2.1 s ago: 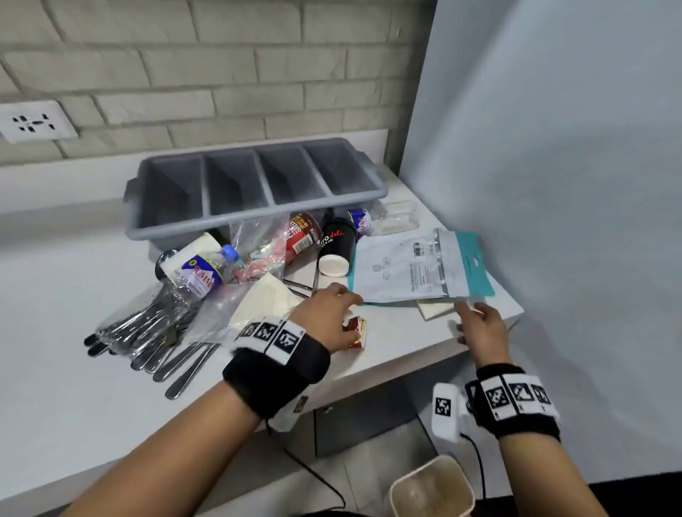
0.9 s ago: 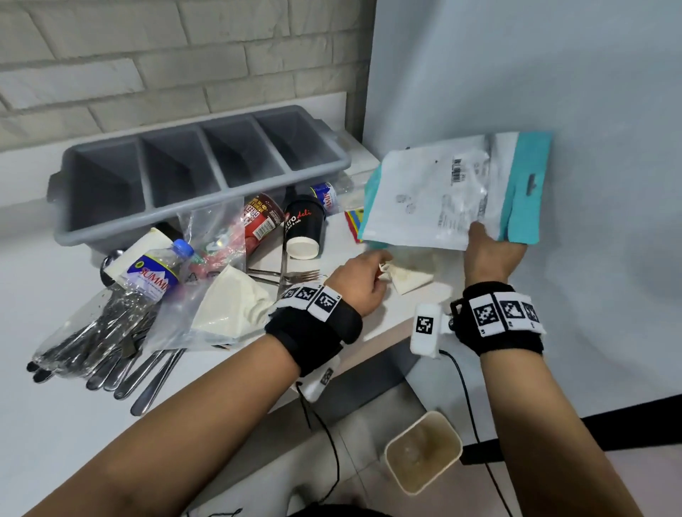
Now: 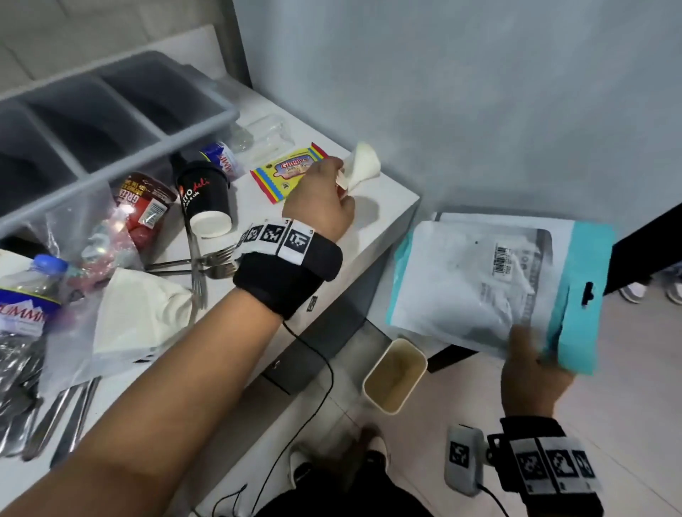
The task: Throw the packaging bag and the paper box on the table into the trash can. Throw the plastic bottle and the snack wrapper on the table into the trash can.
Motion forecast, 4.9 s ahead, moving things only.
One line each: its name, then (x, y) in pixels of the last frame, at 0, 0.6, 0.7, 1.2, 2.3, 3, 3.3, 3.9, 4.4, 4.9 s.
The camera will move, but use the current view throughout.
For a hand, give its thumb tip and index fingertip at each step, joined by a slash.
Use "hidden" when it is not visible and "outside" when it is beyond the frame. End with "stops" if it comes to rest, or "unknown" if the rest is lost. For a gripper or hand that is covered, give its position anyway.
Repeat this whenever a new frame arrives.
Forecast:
white and teal packaging bag: (499, 288) (459, 360) (443, 366) (409, 365) (399, 360) stops
small red paper box: hidden (404, 338) hidden hidden (384, 350) (384, 350) (384, 350) (384, 350) hidden hidden
folded cream paper: (361, 166) (413, 338) (401, 346) (393, 360) (388, 354) (388, 354) (388, 354) (388, 354) hidden hidden
clear plastic bottle: (247, 147) (247, 147) (247, 147) (247, 147) (247, 147) (260, 138) (263, 140) (355, 106) (409, 310) (392, 359)
yellow snack wrapper with striped ends: (288, 171) (288, 171) (288, 171) (288, 171) (288, 171) (301, 171) (305, 188) (396, 158) (455, 325) (407, 369)
yellow paper packet with red bear: hidden (314, 199) (314, 199) (314, 199) (314, 199) (311, 204) (327, 215) (384, 189) (438, 341) (397, 379)
left hand: (341, 194)/(334, 168) (408, 350)/(402, 336) (395, 357)/(390, 342) (392, 367)/(386, 358) (359, 215)/(352, 206) (252, 154)/(244, 133) (242, 168)/(228, 142) (333, 142)/(316, 90) (412, 329)/(392, 308) (393, 373)/(383, 361)
right hand: (520, 320)/(549, 302) (479, 386)/(484, 384) (457, 390)/(463, 388) (417, 384)/(418, 379) (405, 238)/(400, 227) (316, 215)/(306, 166) (321, 204)/(317, 181) (404, 179)/(411, 184) (452, 336)/(468, 329) (403, 375)/(416, 371)

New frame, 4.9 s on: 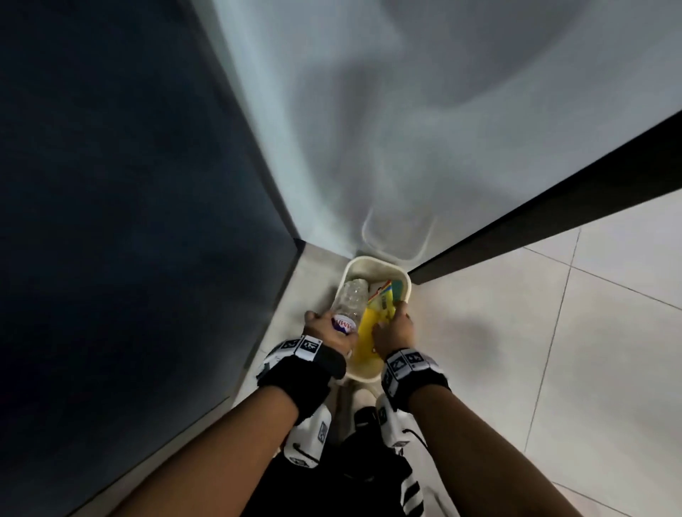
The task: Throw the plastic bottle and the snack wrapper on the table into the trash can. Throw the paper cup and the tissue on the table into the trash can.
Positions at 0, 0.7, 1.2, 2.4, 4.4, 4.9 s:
clear plastic bottle: (350, 305) (341, 357) hidden hidden hidden hidden
yellow snack wrapper with striped ends: (383, 295) (359, 309) (359, 309) (359, 309) hidden hidden
yellow paper packet with red bear: (369, 330) (355, 330) (355, 330) (355, 330) hidden hidden
left hand: (357, 333)/(336, 313) (308, 336)/(315, 317) unknown
right hand: (377, 322)/(396, 304) (378, 343)/(372, 333) unknown

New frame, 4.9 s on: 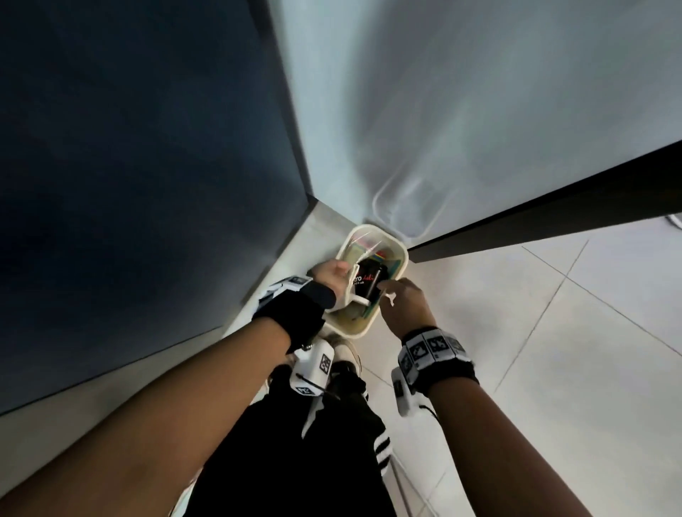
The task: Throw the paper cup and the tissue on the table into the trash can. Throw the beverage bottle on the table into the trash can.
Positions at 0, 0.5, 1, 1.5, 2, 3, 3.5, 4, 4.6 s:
white tissue with clear plastic bag: (350, 286) (335, 302) (335, 302) (335, 302) (335, 302) (335, 302) (335, 302) hidden hidden
clear water bottle with blue cap: hidden hidden hidden hidden hidden hidden hidden (342, 305) (363, 271)
white paper cup: hidden hidden hidden hidden hidden hidden hidden (308, 267) (347, 260)
red beverage bottle: hidden hidden hidden hidden hidden hidden hidden (400, 325) (380, 279)

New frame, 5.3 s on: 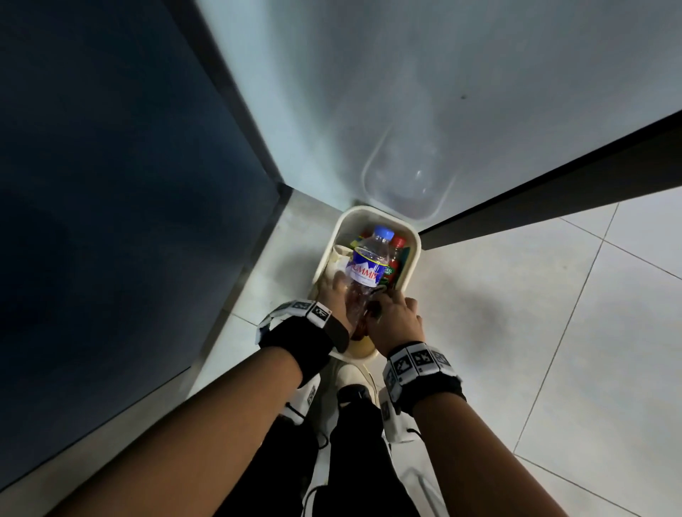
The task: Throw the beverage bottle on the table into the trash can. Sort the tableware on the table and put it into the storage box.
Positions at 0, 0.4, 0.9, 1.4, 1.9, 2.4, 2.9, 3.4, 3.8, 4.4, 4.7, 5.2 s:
white paper cup: (339, 261) (336, 275) (336, 275) (336, 275) (336, 275) (336, 275) (336, 275) hidden hidden hidden hidden hidden
left hand: (352, 313)/(336, 273) (348, 318)/(344, 293) unknown
right hand: (372, 312)/(372, 294) (382, 331)/(380, 310) unknown

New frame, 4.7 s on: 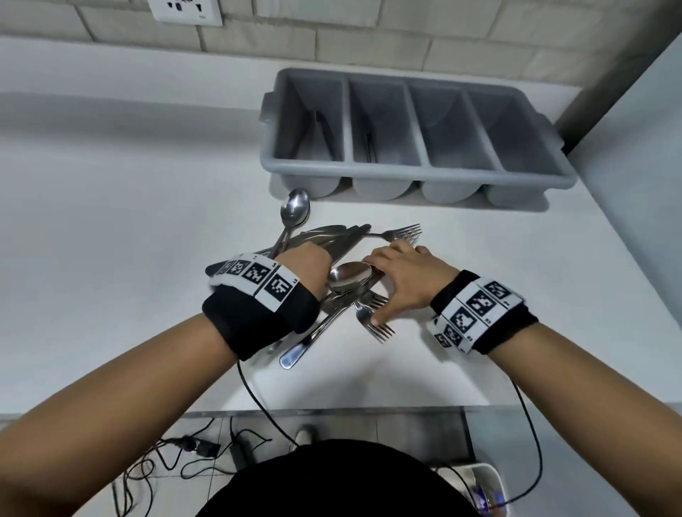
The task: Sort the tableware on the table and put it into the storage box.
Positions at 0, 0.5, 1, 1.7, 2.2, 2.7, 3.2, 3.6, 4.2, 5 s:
bunch of metal spoons: (341, 279) (351, 245) (343, 206) (330, 148) (376, 91) (441, 134) (428, 169) (427, 151) stops
pair of table knives: (328, 318) (338, 302) (348, 286) (378, 252) (502, 113) (540, 112) (503, 138) stops
bunch of metal forks: (392, 235) (392, 235) (392, 235) (392, 235) (392, 235) (392, 235) (392, 235) (392, 235) (368, 280) (362, 258)
left hand: (319, 287)/(318, 276) (339, 255)/(336, 255) (329, 218)/(339, 224) (315, 165)/(325, 154) (368, 115)/(376, 106) (447, 126)/(460, 128) (453, 135)/(452, 130) (399, 144)/(409, 137) (317, 289)/(310, 253) (307, 262)/(304, 263)
right hand: (371, 320)/(366, 262) (374, 285)/(372, 271) (375, 285)/(368, 267) (433, 244)/(438, 246) (533, 186)/(511, 201) (540, 156)/(532, 157) (518, 155)/(506, 166) (476, 153)/(463, 145) (369, 314)/(375, 229) (378, 287)/(393, 259)

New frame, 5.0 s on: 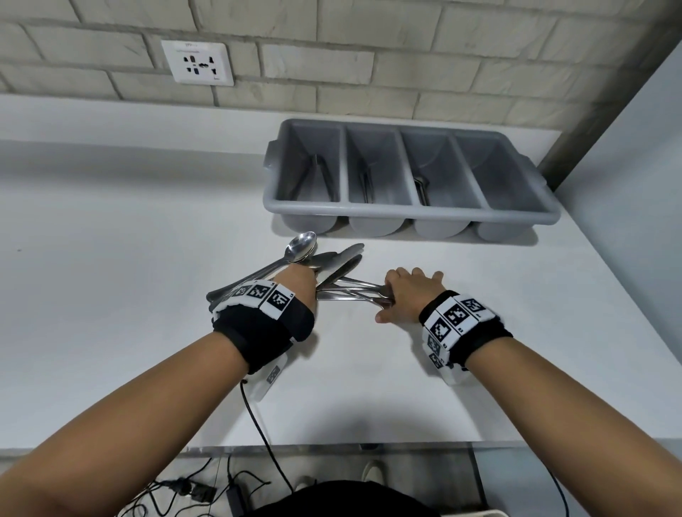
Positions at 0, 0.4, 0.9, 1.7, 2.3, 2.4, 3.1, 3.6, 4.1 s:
bunch of metal forks: (360, 291) (366, 296) (412, 265) (466, 132) (379, 161) (377, 161) (381, 171) (374, 185) (374, 185)
bunch of table knives: (336, 267) (338, 267) (355, 238) (366, 144) (347, 134) (344, 135) (338, 142) (375, 137) (513, 163)
left hand: (306, 296)/(304, 297) (304, 291)/(301, 293) (325, 257)/(330, 248) (351, 177)/(361, 165) (334, 161)/(345, 159) (333, 162)/(344, 160) (332, 165)/(342, 161) (357, 170)/(374, 155) (505, 177)/(518, 178)
right hand: (374, 320)/(390, 292) (395, 308)/(399, 302) (451, 291)/(449, 287) (461, 173)/(456, 176) (378, 178)/(374, 173) (376, 178)/(371, 174) (377, 185)/(376, 191) (429, 156)/(421, 148) (523, 242)/(520, 212)

